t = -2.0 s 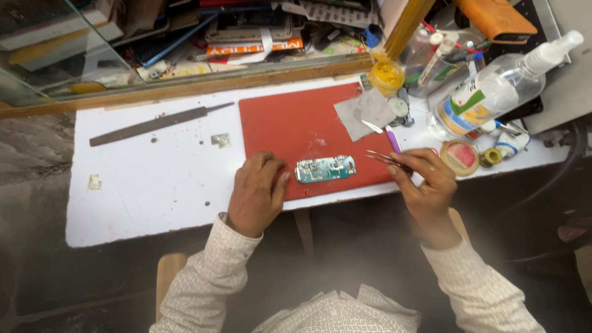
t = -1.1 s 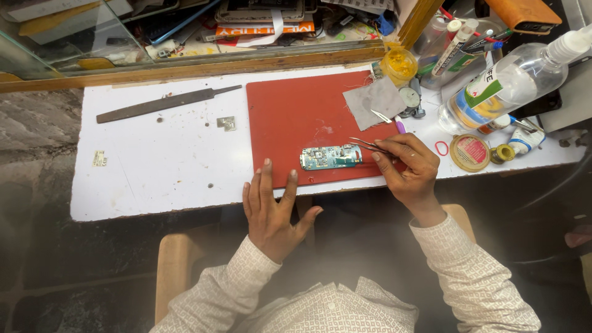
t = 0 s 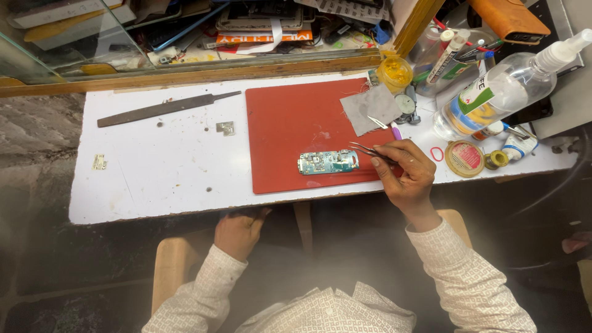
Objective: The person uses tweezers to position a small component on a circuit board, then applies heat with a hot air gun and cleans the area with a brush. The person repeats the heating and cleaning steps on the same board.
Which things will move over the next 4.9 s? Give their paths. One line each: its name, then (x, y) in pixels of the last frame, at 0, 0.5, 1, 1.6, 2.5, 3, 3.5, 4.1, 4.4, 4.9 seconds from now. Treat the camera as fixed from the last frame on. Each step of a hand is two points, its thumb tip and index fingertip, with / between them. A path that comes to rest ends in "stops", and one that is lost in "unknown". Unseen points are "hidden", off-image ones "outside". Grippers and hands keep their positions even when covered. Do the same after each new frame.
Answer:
left hand: (267, 214)/(252, 236) (261, 222)/(223, 206) (264, 227)/(237, 218) (263, 229)/(239, 226) stops

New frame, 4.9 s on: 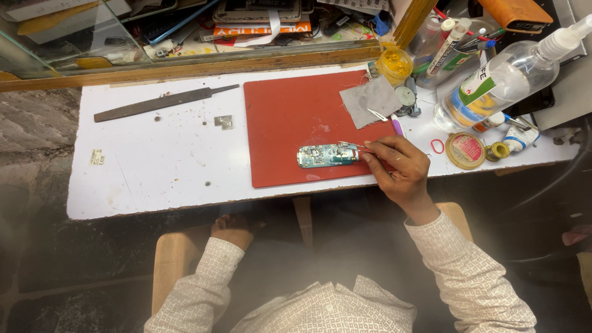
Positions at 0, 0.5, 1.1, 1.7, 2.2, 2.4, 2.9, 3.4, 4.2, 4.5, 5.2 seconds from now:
metal tweezers: (361, 148) (355, 154) (337, 163) (336, 163) (336, 163) (336, 162) (336, 163) (336, 162) (338, 156) stops
right hand: (364, 153)/(367, 143) (360, 157)/(360, 147) (343, 165)/(339, 159) (341, 165)/(337, 158) (340, 165)/(336, 158) (341, 165)/(336, 158) (341, 165)/(337, 159) (340, 165)/(337, 159) (348, 154)/(346, 149) stops

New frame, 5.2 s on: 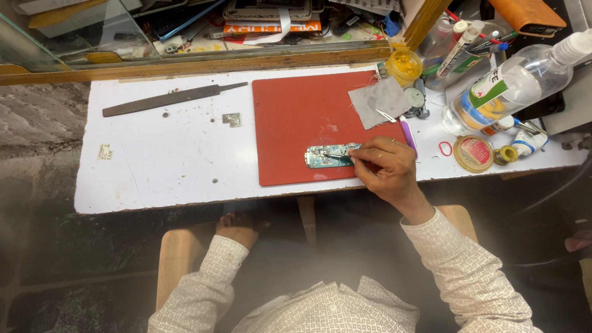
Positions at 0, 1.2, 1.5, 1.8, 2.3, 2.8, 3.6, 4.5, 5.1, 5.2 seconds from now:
right hand: (355, 155)/(353, 151) (357, 156)/(354, 153) (358, 153)/(355, 148) (357, 154)/(355, 149) (354, 157)/(353, 153) (346, 165)/(344, 161) stops

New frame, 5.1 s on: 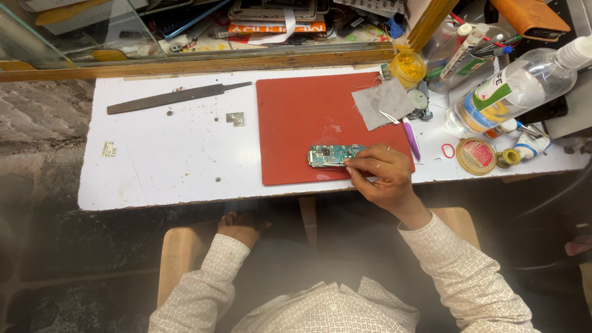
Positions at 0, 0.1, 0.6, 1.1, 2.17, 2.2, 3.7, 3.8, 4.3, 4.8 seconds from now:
left hand: (270, 222)/(246, 220) (269, 223)/(245, 222) (269, 223)/(244, 218) (307, 263)/(297, 254) (312, 170)/(306, 151) (312, 170)/(306, 151) (307, 175)/(307, 152) stops
right hand: (349, 164)/(349, 161) (350, 164)/(350, 162) (349, 166)/(349, 163) (356, 162)/(356, 153) (360, 159)/(359, 153) (360, 159)/(359, 153) (352, 169)/(349, 164) (350, 169)/(347, 164) (349, 169)/(347, 165) (354, 167)/(353, 164)

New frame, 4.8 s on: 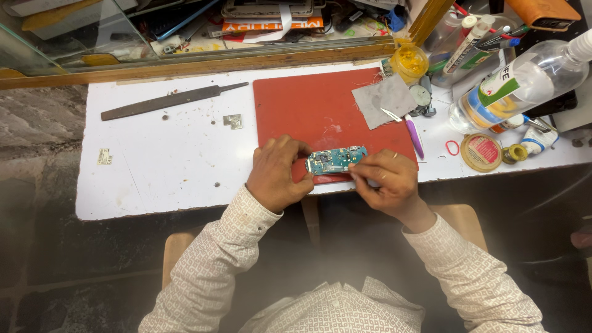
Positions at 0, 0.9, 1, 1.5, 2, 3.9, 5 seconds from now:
metal tweezers: (348, 169) (348, 165) (348, 165) (350, 163) (363, 157) hidden (446, 86)
black hot air gun with hose: hidden hidden hidden hidden hidden (580, 69) (206, 245)
left hand: (310, 178)/(307, 156) (308, 179)/(306, 158) (308, 179)/(306, 158) (308, 179)/(306, 156) (301, 162)/(298, 146) (458, 160)/(544, 115) outside/(183, 243)
right hand: (354, 170)/(353, 167) (360, 165)/(356, 160) (359, 164)/(356, 162) (362, 164)/(358, 159) (366, 159)/(365, 152) outside (449, 94)/(453, 83)

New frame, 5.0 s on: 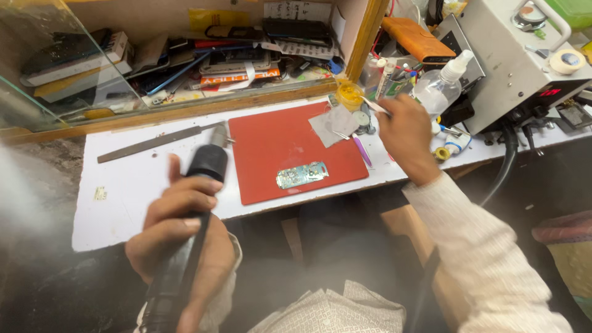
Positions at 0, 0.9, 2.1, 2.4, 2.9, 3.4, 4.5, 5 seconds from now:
metal tweezers: (376, 107) (364, 118) (304, 175) (304, 176) (314, 168) hidden (311, 165) (310, 168)
black hot air gun with hose: (192, 217) (215, 195) (227, 200) (231, 206) (229, 202) (201, 178) (227, 184) (226, 188)
left hand: outside/(176, 220) (176, 261)/(219, 192) (232, 207)/(240, 211) (247, 207)/(244, 219) (239, 202)/(242, 216) (146, 216)/(207, 172) (183, 233)/(233, 188) (189, 231)/(234, 194)
right hand: (379, 113)/(380, 105) (367, 124)/(369, 117) (313, 177)/(312, 172) (313, 178)/(312, 173) (321, 174)/(319, 166) (509, 265)/(508, 256) (318, 166)/(317, 159) (318, 169)/(316, 162)

